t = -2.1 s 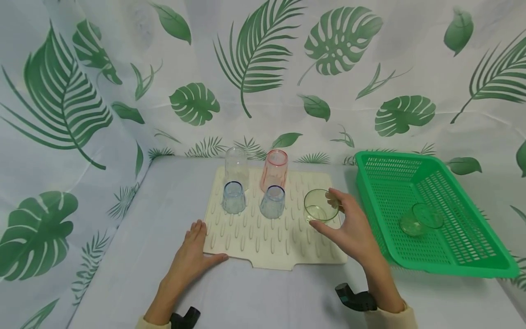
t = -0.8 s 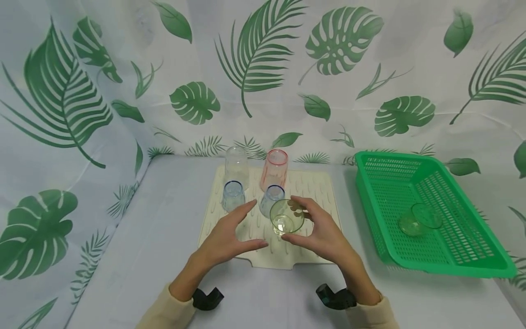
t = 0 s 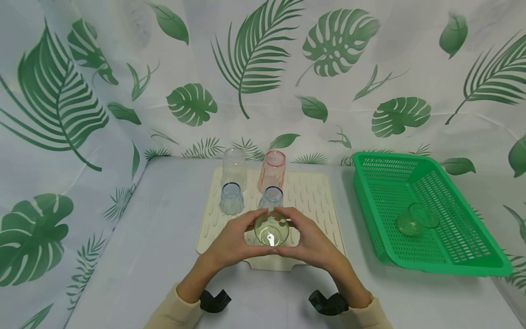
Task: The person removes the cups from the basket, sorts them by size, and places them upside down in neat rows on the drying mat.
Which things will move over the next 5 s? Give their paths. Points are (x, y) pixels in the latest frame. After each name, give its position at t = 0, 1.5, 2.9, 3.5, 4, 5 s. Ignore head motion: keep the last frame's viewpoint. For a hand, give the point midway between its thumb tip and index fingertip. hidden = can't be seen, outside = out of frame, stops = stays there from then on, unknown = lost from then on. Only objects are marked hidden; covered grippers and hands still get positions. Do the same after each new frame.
yellow-green transparent cup: (271, 230) (264, 230) (249, 214) (232, 220) (227, 222) (227, 222)
left hand: (281, 228) (270, 234) (221, 239) stops
right hand: (280, 229) (291, 223) (261, 207) (241, 213) (235, 217) (251, 214)

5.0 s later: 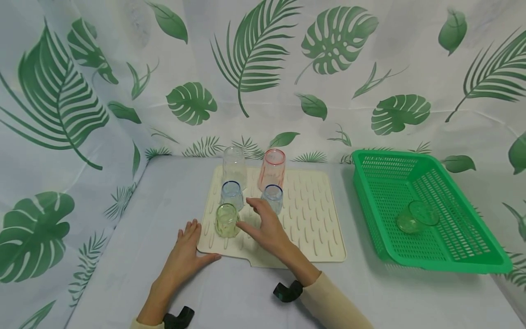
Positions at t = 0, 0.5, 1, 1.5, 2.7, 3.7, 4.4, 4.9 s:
yellow-green transparent cup: (417, 218) (417, 218) (417, 218) (417, 218) (417, 218) (417, 218) (414, 216) (416, 204)
right hand: (251, 212) (284, 207) (318, 201) (361, 193) (433, 192) (427, 203) (426, 209) (426, 195)

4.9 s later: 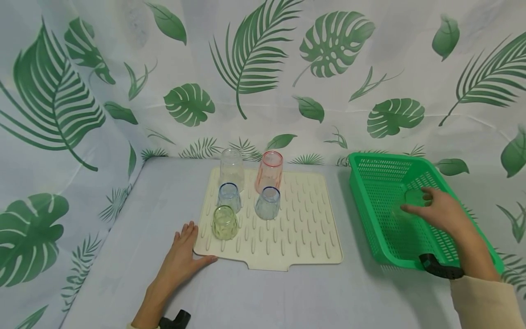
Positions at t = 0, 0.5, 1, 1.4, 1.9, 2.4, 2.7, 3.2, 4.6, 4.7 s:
yellow-green transparent cup: (412, 206) (414, 191) (400, 188) (373, 192) (334, 201) (311, 212) (307, 214) (294, 223) (276, 238) (276, 238)
right hand: (420, 196) (423, 183) (410, 179) (381, 187) (343, 197) (321, 210) (315, 213) (302, 221) (284, 235) (284, 235)

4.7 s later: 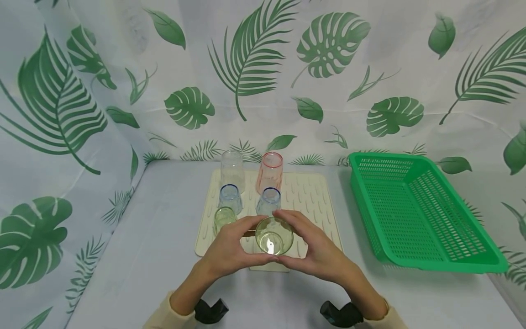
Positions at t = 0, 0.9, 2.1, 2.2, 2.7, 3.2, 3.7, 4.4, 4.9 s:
yellow-green transparent cup: (274, 237) (272, 237) (269, 237) (271, 236) (278, 226) (277, 224) (271, 227) stops
left hand: (282, 237) (278, 235) (276, 246) (274, 244) (246, 228) (221, 233) (216, 239) stops
right hand: (283, 235) (275, 245) (293, 225) (293, 223) (293, 218) (288, 217) (281, 221) stops

